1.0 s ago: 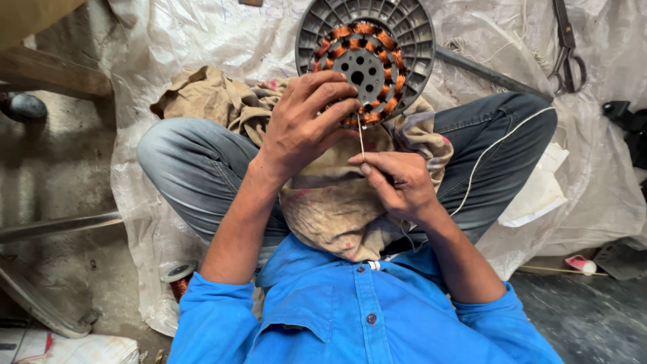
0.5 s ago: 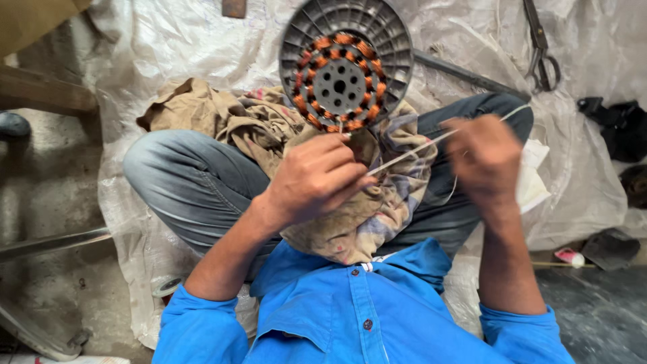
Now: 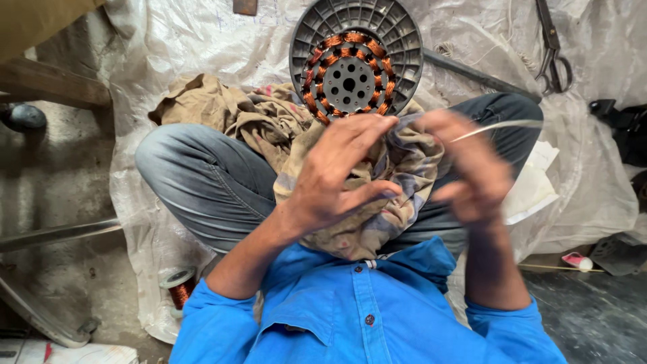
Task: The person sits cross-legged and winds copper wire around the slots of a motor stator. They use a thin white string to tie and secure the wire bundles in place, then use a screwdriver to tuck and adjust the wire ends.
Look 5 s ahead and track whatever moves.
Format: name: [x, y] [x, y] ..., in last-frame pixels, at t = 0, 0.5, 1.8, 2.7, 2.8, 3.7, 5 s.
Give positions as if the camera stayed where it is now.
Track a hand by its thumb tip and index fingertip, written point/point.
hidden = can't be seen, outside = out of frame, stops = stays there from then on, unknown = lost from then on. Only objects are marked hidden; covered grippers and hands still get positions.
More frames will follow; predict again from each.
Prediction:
thin white string: [467, 135] [306, 162] [342, 218] [342, 212] stops
left hand: [391, 192]/[381, 137] [190, 180]/[203, 179] [364, 167]/[355, 149] [350, 168]/[360, 154] [349, 166]/[356, 153] [354, 154]/[344, 152] [351, 139]/[348, 119]
right hand: [432, 200]/[440, 127] outside [364, 168]/[370, 167] [376, 170]/[377, 156] [380, 166]/[379, 156] [399, 118]/[404, 114] [353, 94]/[360, 82]

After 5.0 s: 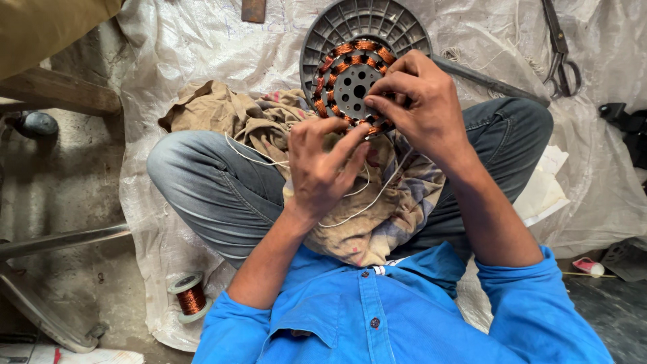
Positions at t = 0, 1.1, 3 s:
thin white string: [354, 214] [342, 183] [393, 133]
left hand: [364, 146]/[361, 127] [379, 158]/[375, 152] [327, 177]/[344, 165]
right hand: [366, 102]/[373, 90] [351, 245]/[328, 230] [543, 108]/[586, 85]

